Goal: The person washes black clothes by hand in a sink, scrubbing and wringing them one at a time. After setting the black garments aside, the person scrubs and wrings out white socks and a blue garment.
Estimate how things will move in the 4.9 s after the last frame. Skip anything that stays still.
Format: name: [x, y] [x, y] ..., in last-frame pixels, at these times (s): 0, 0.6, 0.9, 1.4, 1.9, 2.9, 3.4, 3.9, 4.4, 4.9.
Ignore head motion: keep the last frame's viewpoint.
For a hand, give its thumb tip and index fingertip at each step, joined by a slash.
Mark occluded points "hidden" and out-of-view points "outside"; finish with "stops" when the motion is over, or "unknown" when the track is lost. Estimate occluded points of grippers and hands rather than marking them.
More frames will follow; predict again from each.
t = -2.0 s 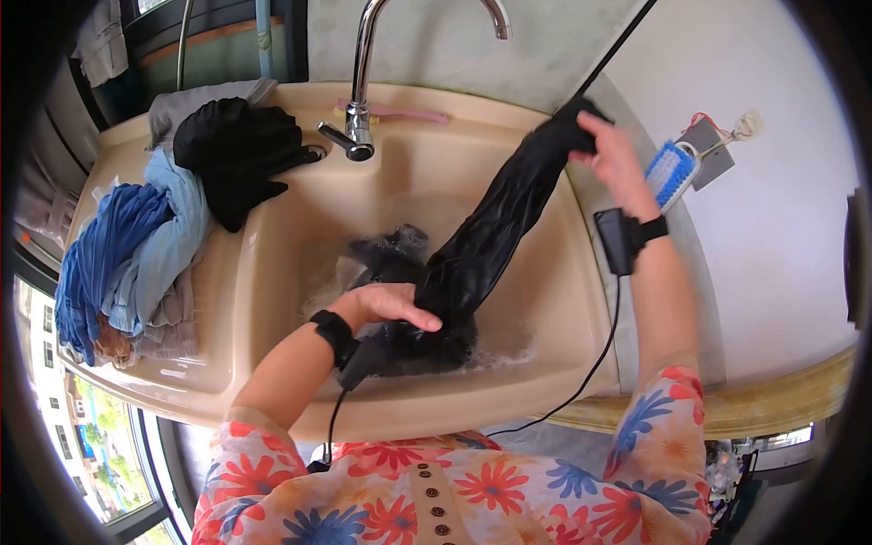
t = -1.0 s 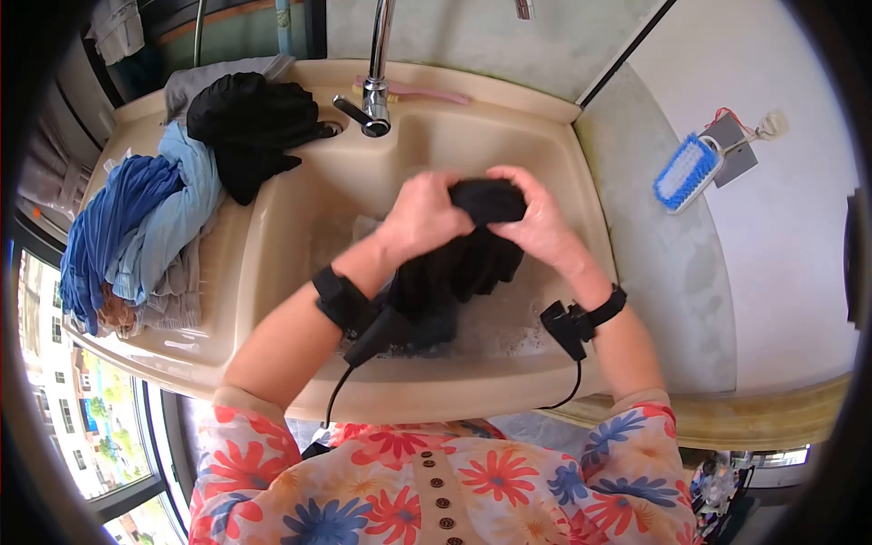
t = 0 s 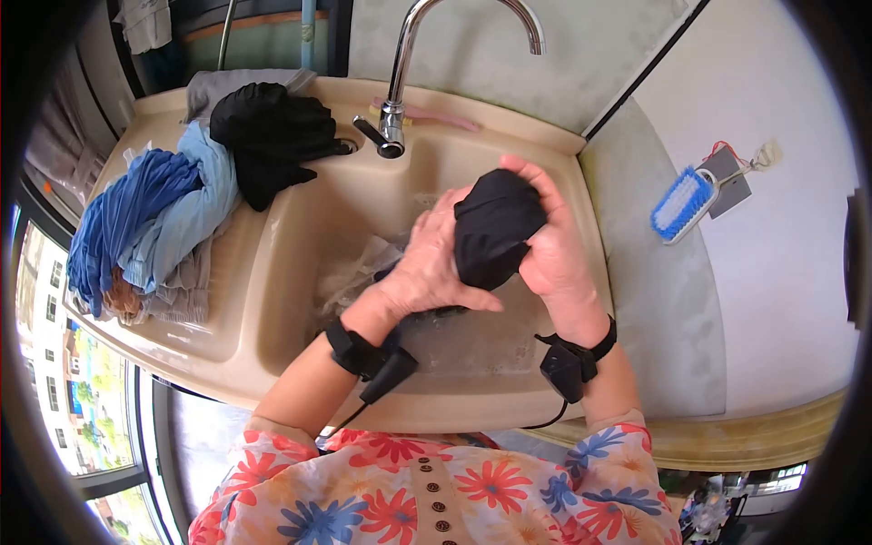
black garment: [493, 229] [472, 282] [473, 298] [461, 309] [469, 313] [512, 252] [487, 254] [518, 233] [496, 261] [492, 258]
left hand: [494, 300]/[478, 186] [465, 322]/[495, 287] [481, 311]/[493, 297] [486, 292]/[477, 293] [489, 299]/[492, 289] [477, 325]/[461, 233] [468, 296]/[451, 269] [470, 268]/[424, 221] [390, 217]/[450, 224] [451, 257]/[478, 256]
right hand: [508, 229]/[502, 163] [513, 250]/[462, 173] [464, 229]/[471, 221] [445, 244]/[448, 225] [452, 239]/[454, 231] [488, 264]/[493, 231] [457, 262]/[463, 244] [506, 220]/[514, 200] [457, 317]/[460, 272] [530, 232]/[489, 215]

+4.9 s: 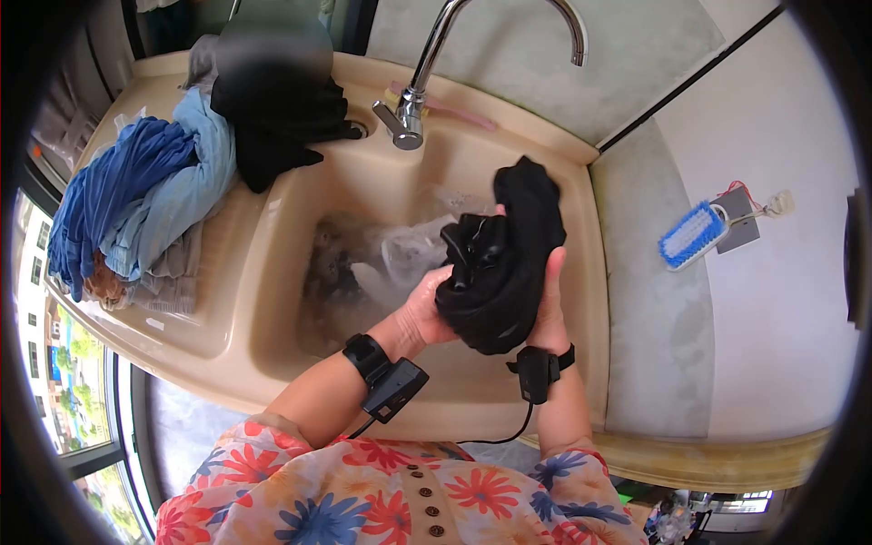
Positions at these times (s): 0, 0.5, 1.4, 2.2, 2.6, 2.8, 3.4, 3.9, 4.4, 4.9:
black garment: [501, 266] [513, 256] [478, 243] [256, 109] [235, 99] [241, 94] [255, 110] stops
white sock: [413, 248] [413, 248] [413, 248] hidden hidden hidden [418, 256] [408, 246] [416, 244] [465, 262]
left hand: [468, 268]/[494, 268] [521, 319]/[532, 292] [483, 317]/[477, 300] [207, 154]/[281, 139] [218, 125]/[258, 96] [215, 123]/[272, 95] [374, 207]/[388, 211] [397, 241]/[402, 255] [373, 235]/[374, 236] [400, 300]/[395, 291]
right hand: [554, 252]/[509, 226] [537, 245]/[505, 242] [466, 275]/[468, 250] [220, 100]/[261, 43] [209, 120]/[213, 76] [221, 112]/[228, 69] [430, 279]/[435, 274] [401, 253]/[399, 262] [460, 234]/[457, 246] [501, 268]/[498, 263]

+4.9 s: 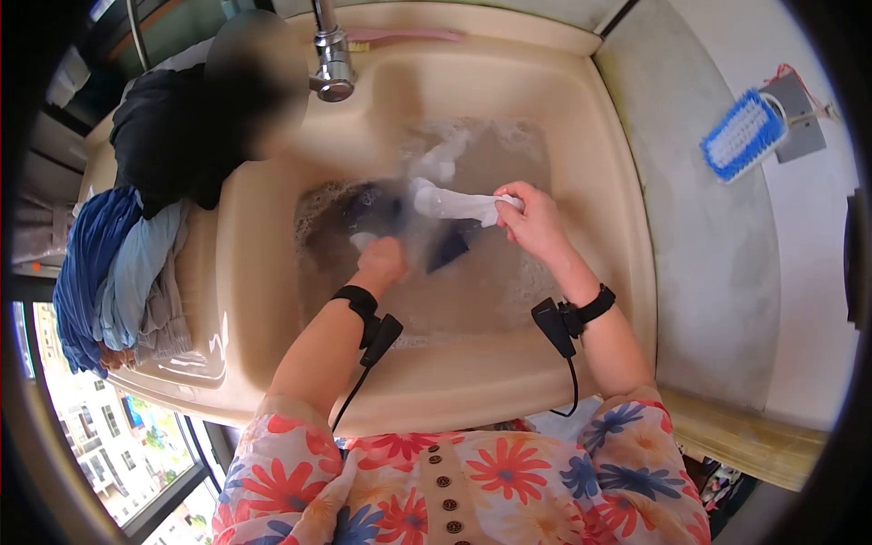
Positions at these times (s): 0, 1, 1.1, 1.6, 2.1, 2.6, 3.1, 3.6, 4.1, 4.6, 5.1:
white sock: [461, 204] [502, 262] [505, 265] [530, 257] [521, 279] [519, 276] [518, 268] [517, 265] [516, 268] [514, 267] [465, 194]
white sock: [441, 154] [441, 154] [445, 144] [514, 189] [516, 181] [516, 262] hidden hidden hidden hidden hidden
white sock: hidden hidden hidden hidden hidden [372, 251] [372, 251] [372, 251] [437, 298] [505, 283] hidden
left hand: [402, 263]/[396, 253] [450, 150]/[434, 143] [458, 145]/[440, 146] [523, 192]/[531, 187] [539, 157]/[549, 140] [521, 251]/[534, 222] [519, 250]/[516, 257] [403, 290]/[400, 269] [442, 295]/[437, 286] [521, 251]/[524, 250] [387, 195]/[398, 188]
right hand: [501, 207]/[497, 200] [523, 255]/[522, 256] [523, 255]/[520, 252] [541, 232]/[539, 214] [527, 252]/[521, 249] [532, 241]/[525, 242] [522, 246]/[521, 234] [527, 247]/[535, 244] [528, 251]/[528, 246] [520, 272]/[505, 235] [484, 156]/[470, 146]

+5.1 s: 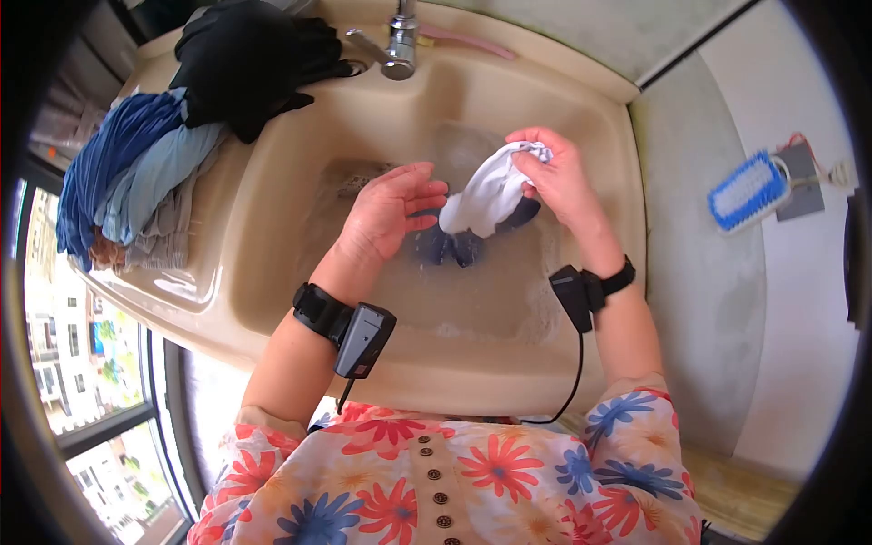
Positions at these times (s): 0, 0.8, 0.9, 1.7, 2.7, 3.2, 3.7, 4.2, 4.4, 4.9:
white sock: [490, 188] [392, 222] [388, 215] [413, 211] [424, 202] [414, 213] [420, 195] [419, 183] stops
left hand: [424, 167]/[432, 168] [390, 188]/[411, 191] [395, 198]/[409, 200] [391, 187]/[391, 191] [402, 191]/[408, 207] [402, 180]/[415, 184] [409, 170]/[434, 177] [447, 210]/[436, 207] [433, 220]/[406, 210] [407, 166]/[436, 188]
right hand: [516, 158]/[506, 147] [364, 218]/[371, 217] [370, 204]/[381, 203] [426, 196]/[428, 197] [432, 182]/[437, 176] [404, 200]/[406, 196] [475, 155]/[416, 160] [403, 182]/[409, 173] [407, 186]/[411, 178] [498, 121]/[415, 123]

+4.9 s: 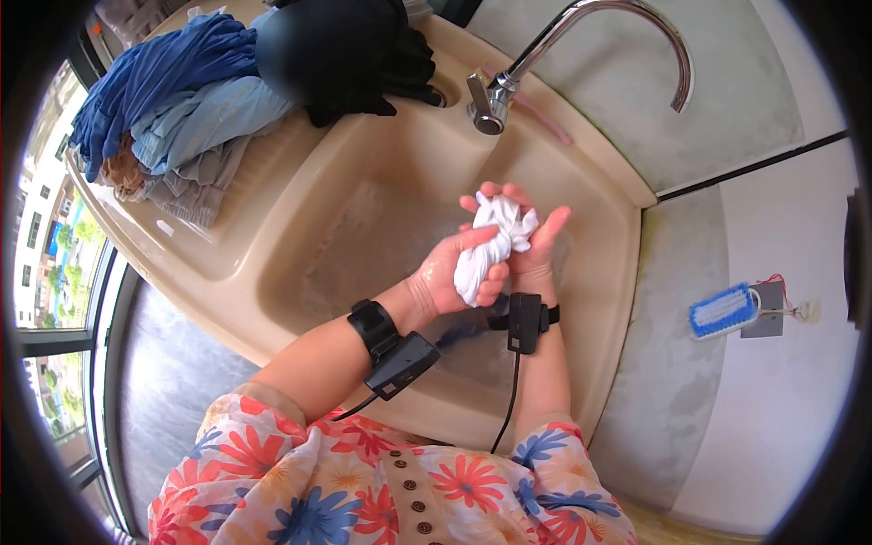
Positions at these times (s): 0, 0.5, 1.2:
white sock: [490, 243] [472, 233] [297, 148]
left hand: [489, 223]/[506, 250] [482, 261]/[479, 256] [279, 177]/[265, 132]
right hand: [573, 214]/[508, 189] [463, 203]/[474, 214] [505, 240]/[499, 240]

